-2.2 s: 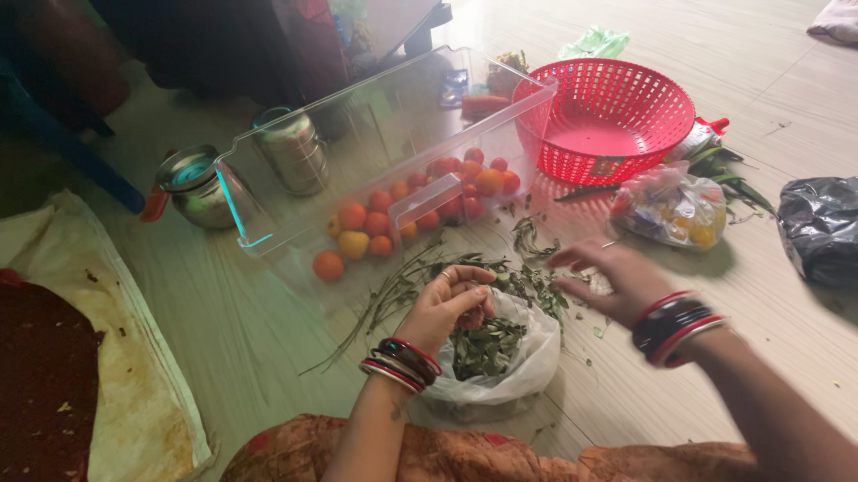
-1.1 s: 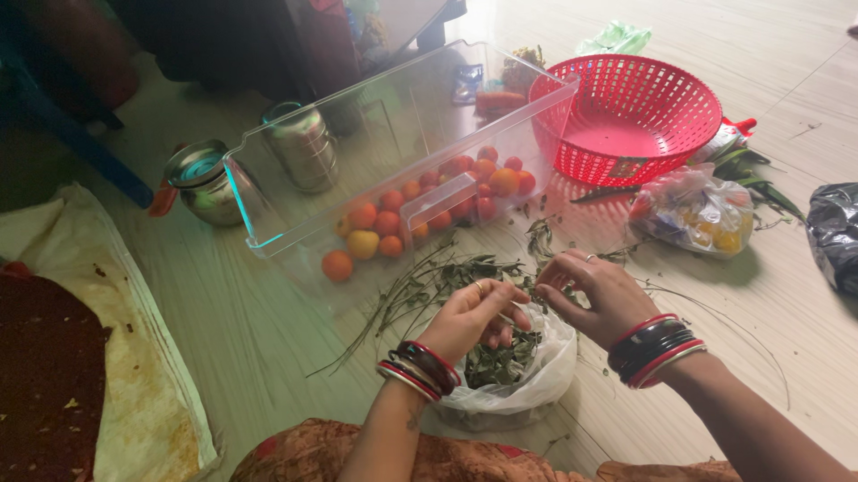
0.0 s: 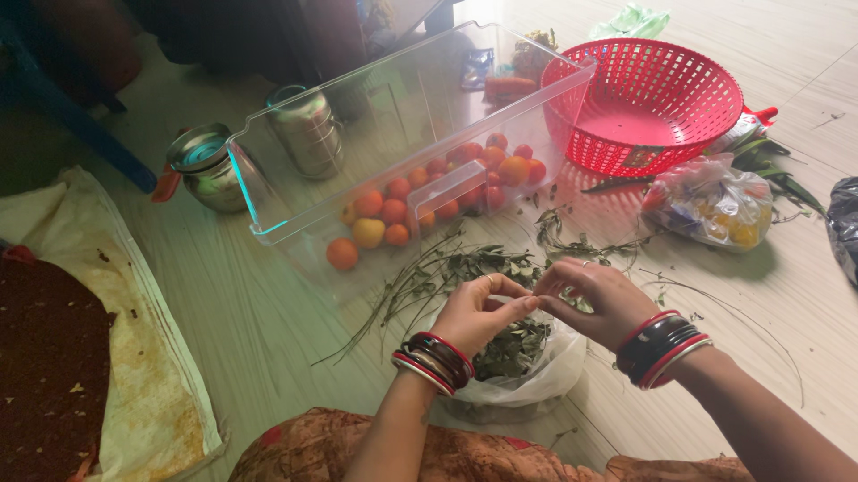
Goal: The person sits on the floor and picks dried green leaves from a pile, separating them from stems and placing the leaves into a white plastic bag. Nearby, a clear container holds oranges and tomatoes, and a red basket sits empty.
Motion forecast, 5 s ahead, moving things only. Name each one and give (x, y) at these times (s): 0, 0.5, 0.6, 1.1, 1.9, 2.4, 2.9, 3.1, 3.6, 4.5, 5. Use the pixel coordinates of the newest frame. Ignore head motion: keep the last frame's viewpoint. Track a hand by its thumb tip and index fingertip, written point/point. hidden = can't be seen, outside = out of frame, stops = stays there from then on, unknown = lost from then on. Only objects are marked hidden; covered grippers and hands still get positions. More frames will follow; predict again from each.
dried leafy sprig: hidden hidden hidden (615, 298) (615, 298) (615, 298) (598, 300) (597, 313) (583, 295) (593, 275) (555, 277)
left hand: (530, 303)/(524, 300) (528, 299)/(524, 301) (528, 301)/(523, 301) (520, 296)/(514, 297) (485, 251)/(480, 271) (486, 255)/(482, 261) (492, 264)/(487, 267) (495, 265)/(489, 269) (503, 270)/(499, 273) (509, 276)/(504, 277) (530, 287)/(524, 273)
right hand: (541, 304)/(546, 294) (540, 305)/(547, 294) (540, 305)/(547, 296) (607, 253)/(609, 244) (645, 276)/(652, 262) (590, 315)/(582, 289) (595, 316)/(588, 301) (598, 302)/(591, 297) (587, 272)/(573, 266) (614, 283)/(598, 260) (565, 279)/(537, 259)

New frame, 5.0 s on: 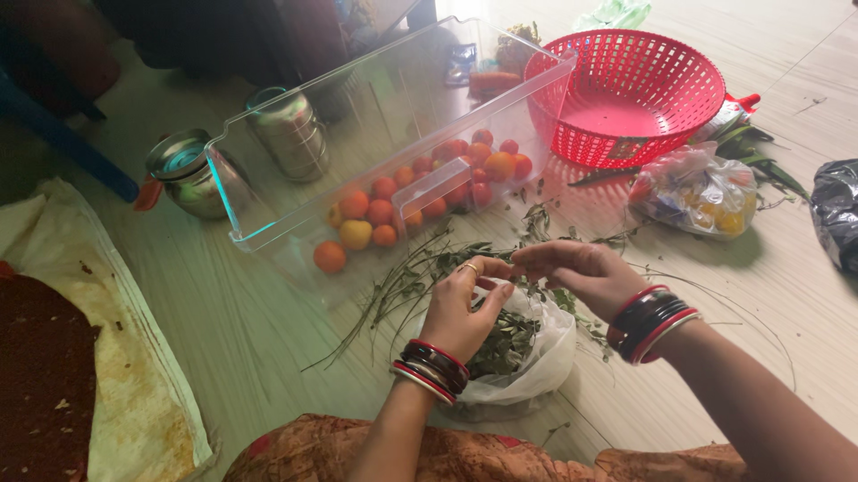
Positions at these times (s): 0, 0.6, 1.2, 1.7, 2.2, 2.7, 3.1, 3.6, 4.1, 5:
dried leafy sprig: (528, 281) (513, 281) (509, 274) (502, 275) (506, 283) (399, 245) hidden hidden hidden hidden
thin dried leaf sprig: hidden hidden hidden hidden hidden hidden (596, 332) (596, 332) (575, 300) (498, 273)
left hand: (514, 287)/(509, 272) (510, 280)/(505, 283) (497, 267)/(494, 272) (503, 272)/(498, 275) (497, 273)/(490, 279) (384, 231)/(382, 241) (404, 230)/(400, 237) (408, 243)/(393, 238) (430, 245)/(419, 235) (488, 268)/(485, 270)
right hand: (550, 277)/(522, 258) (530, 289)/(523, 287) (526, 289)/(523, 290) (516, 286)/(509, 277) (515, 293)/(521, 300) (526, 285)/(517, 292) (565, 235)/(552, 235) (587, 267)/(586, 260) (598, 325)/(568, 278) (521, 303)/(507, 298)

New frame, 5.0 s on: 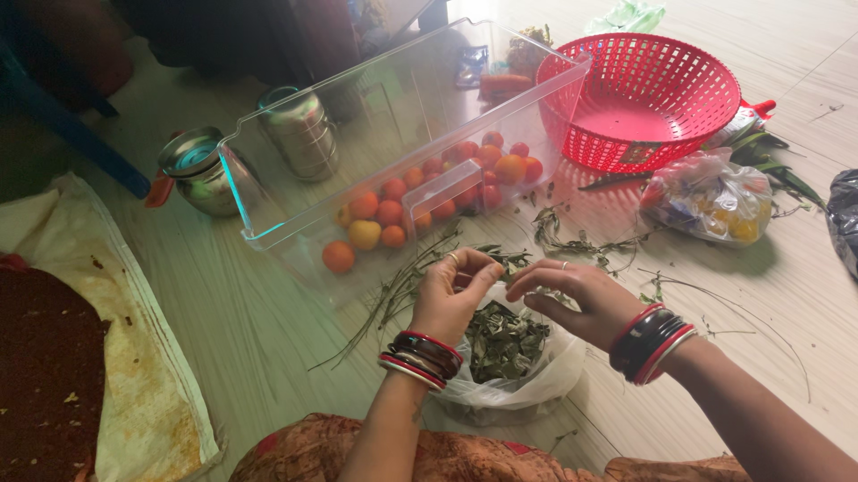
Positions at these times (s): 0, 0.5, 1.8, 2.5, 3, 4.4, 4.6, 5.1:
thin dried leaf sprig: (507, 274) (497, 265) (501, 264) (425, 246) hidden hidden hidden hidden
bunch of dried green leaves: (507, 260) (507, 260) (507, 260) (507, 260) (507, 260) (538, 274) stops
left hand: (496, 269)/(493, 271) (484, 261)/(484, 263) (487, 255)/(476, 260) (406, 231)/(399, 234) (405, 235)/(393, 232) (461, 258)/(455, 261) (467, 259)/(462, 261) (469, 258)/(466, 261)
right hand: (529, 305)/(516, 299) (551, 276)/(549, 263) (527, 283)/(522, 293) (586, 257)/(572, 246) (566, 296)/(558, 288) (604, 274)/(589, 262) (596, 276)/(584, 269) (601, 275)/(588, 263)

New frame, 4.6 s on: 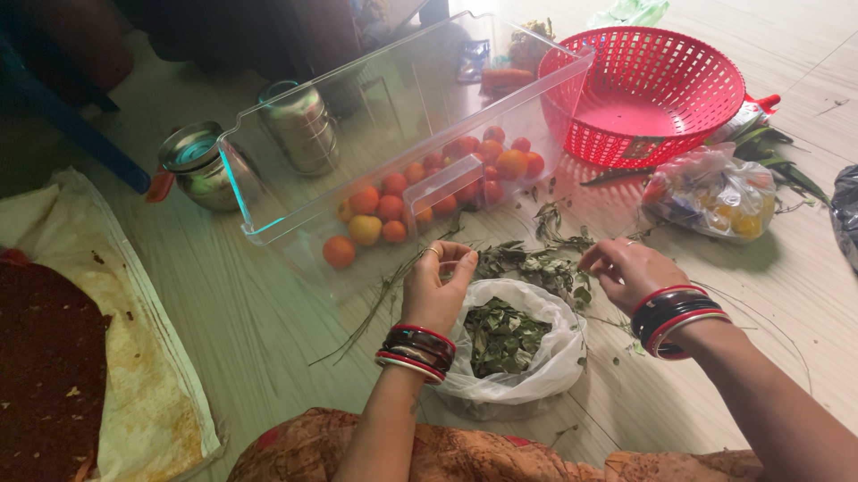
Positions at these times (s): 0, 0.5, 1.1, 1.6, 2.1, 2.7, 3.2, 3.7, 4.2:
bunch of dried green leaves: (543, 269) (542, 265) (537, 273) (527, 274) (526, 274) (528, 272) (519, 272) (490, 279) (491, 274)
left hand: (472, 256)/(467, 258) (475, 254)/(471, 258) (478, 268)/(463, 258) (482, 270)/(471, 265) (484, 269)/(471, 264) (485, 268)/(474, 264) (480, 253)/(482, 264) (486, 258)/(493, 266) (474, 254)/(487, 257)
right hand: (602, 274)/(589, 267) (606, 273)/(593, 261) (602, 265)/(595, 259) (587, 305)/(566, 277) (585, 306)/(560, 279) (594, 305)/(585, 287) (575, 255)/(560, 226) (525, 307)/(504, 289) (527, 293)/(507, 277)

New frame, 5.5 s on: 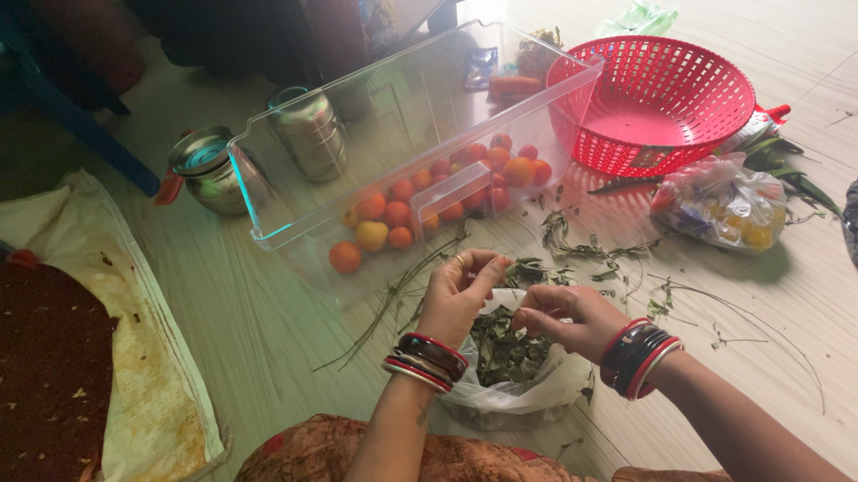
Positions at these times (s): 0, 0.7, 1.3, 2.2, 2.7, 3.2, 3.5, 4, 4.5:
left hand: (499, 261)/(507, 264) (504, 270)/(505, 273) (501, 268)/(500, 271) (514, 276)/(504, 280) (472, 243)/(466, 247) (504, 262)/(499, 272) (443, 234)/(443, 250) (400, 220)/(412, 224) (435, 242)/(425, 230)
right hand: (522, 316)/(520, 326) (525, 305)/(519, 311) (528, 296)/(521, 304) (528, 293)/(525, 298) (534, 288)/(532, 295) (529, 291)/(526, 297) (535, 287)/(532, 296) (550, 266)/(545, 266) (586, 274)/(587, 269)

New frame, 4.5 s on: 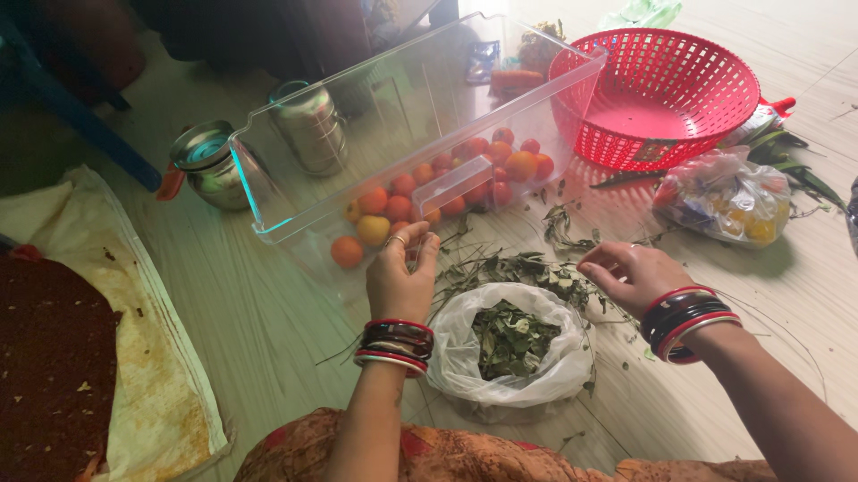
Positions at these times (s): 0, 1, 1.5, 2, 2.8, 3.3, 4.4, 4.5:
long thin curved stem: (763, 315) (763, 315) hidden hidden hidden (624, 356) hidden hidden
left hand: (435, 239)/(425, 227) (432, 235)/(429, 234) (511, 270)/(499, 241) (498, 262)/(491, 237) (541, 298)/(545, 283) (561, 317)/(555, 299) (524, 306)/(521, 305) (524, 308)/(520, 307)
right hand: (586, 271)/(587, 266) (579, 287)/(580, 280) (646, 238)/(642, 230) (660, 282)/(672, 256) (648, 249)/(636, 235) (582, 276)/(572, 271) (526, 289)/(532, 277) (526, 300)/(533, 287)

